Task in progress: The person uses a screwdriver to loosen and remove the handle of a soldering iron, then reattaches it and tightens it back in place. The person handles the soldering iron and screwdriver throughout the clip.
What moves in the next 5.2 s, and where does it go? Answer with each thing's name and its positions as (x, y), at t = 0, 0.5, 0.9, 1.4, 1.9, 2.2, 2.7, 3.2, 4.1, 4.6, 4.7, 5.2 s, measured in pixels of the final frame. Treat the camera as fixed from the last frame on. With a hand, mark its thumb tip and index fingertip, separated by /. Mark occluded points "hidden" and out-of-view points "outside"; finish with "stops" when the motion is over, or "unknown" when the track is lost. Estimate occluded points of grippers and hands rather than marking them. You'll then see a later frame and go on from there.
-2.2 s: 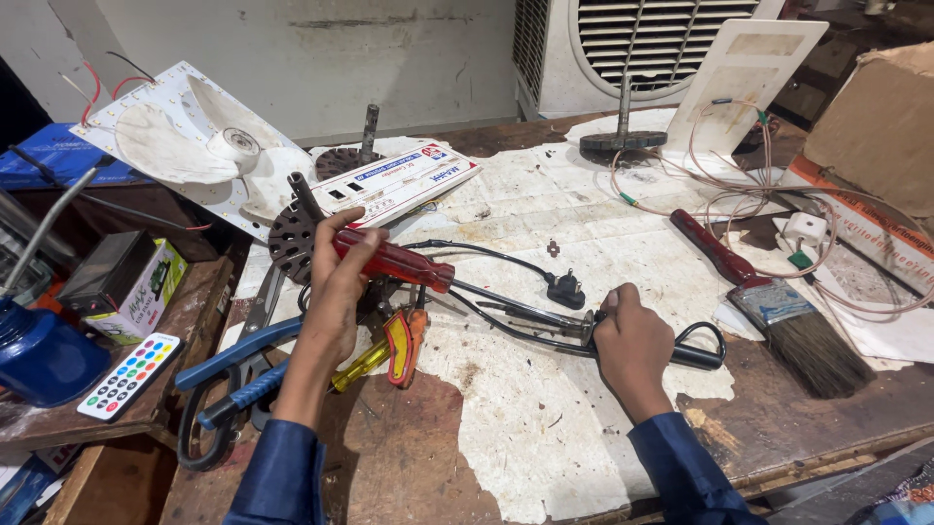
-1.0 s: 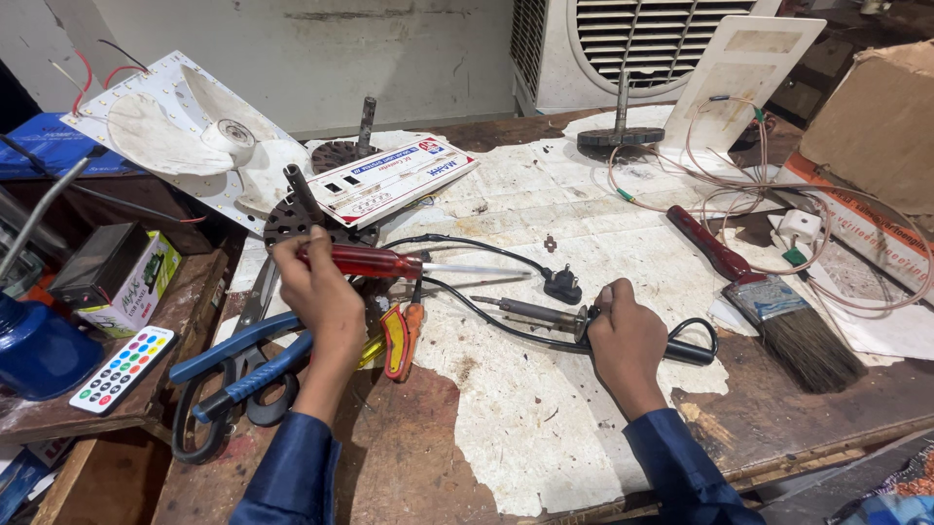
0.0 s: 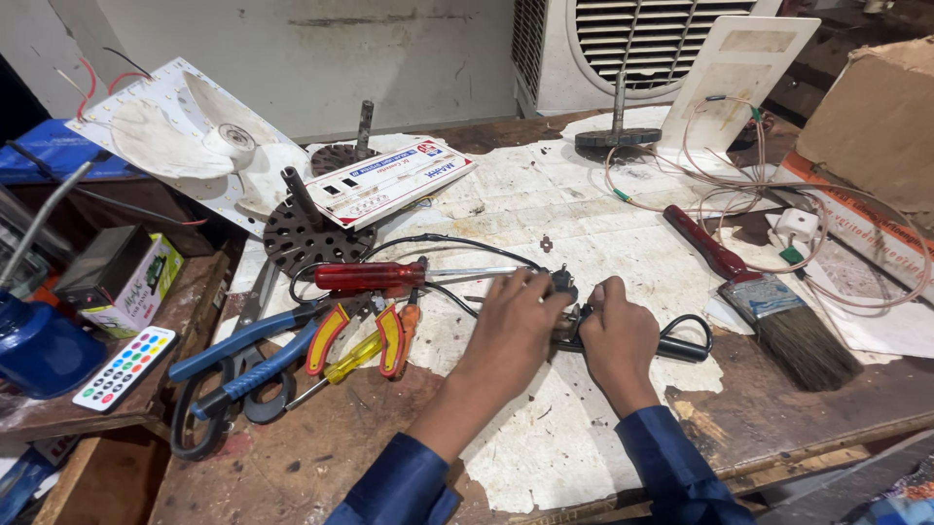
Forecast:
soldering iron metal barrel: (528, 312) (525, 311) (528, 309) (530, 303) (527, 304) (526, 300) (524, 295) (522, 296) (520, 295) (500, 281) (496, 281) (494, 276)
left hand: (540, 323)/(560, 304) (549, 336)/(560, 320) (523, 348)/(539, 328) (522, 329)/(531, 321) (533, 328)/(555, 300) (530, 324)/(550, 295) (529, 319)/(549, 289) (527, 316)/(544, 289) (525, 314)/(546, 285) (502, 302)/(526, 276) (500, 299)/(522, 272) (496, 294)/(515, 270)
right hand: (597, 304)/(600, 297) (595, 302)/(598, 300) (598, 309)/(602, 299) (601, 290)/(605, 285) (613, 288)/(608, 280) (610, 286)/(604, 280) (604, 283)/(597, 276) (603, 285)/(598, 282) (606, 285)/(600, 282) (619, 282)/(613, 281) (619, 282)/(613, 281) (613, 282)/(609, 273)

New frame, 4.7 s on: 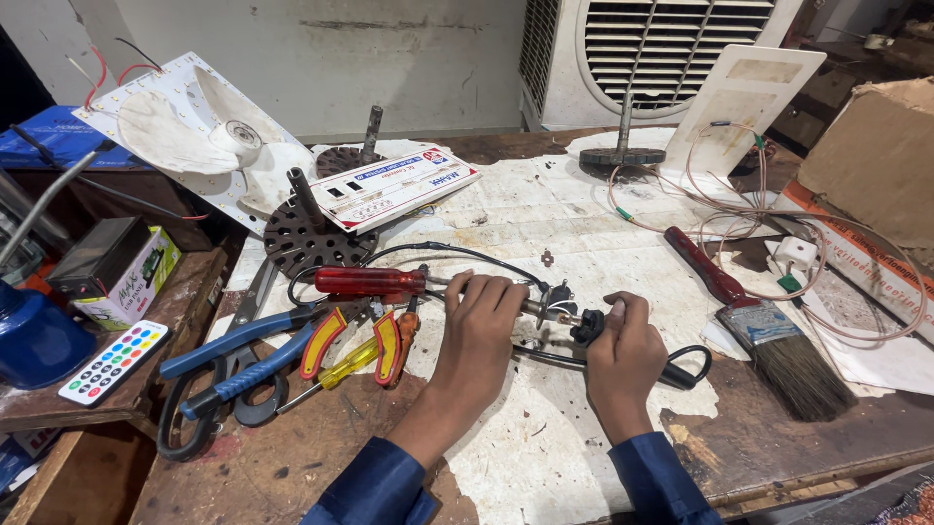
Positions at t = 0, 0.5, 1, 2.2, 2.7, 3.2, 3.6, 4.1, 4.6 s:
soldering iron metal barrel: (498, 300) (495, 294) (532, 304) (566, 321) (530, 285) (540, 286) (539, 287) (542, 286) (528, 304)
left hand: (500, 318)/(524, 293) (496, 312)/(517, 290) (510, 325)/(540, 293) (548, 335)/(544, 300) (519, 284)/(464, 247) (511, 275)/(482, 230) (518, 279)/(490, 246) (515, 279)/(475, 239) (496, 287)/(467, 274)
right hand: (618, 306)/(612, 303) (612, 305)/(608, 295) (578, 329)/(591, 286) (567, 332)/(567, 298) (572, 316)/(568, 295) (590, 308)/(596, 304) (596, 307)/(606, 310) (593, 308)/(603, 307) (585, 309)/(591, 311)

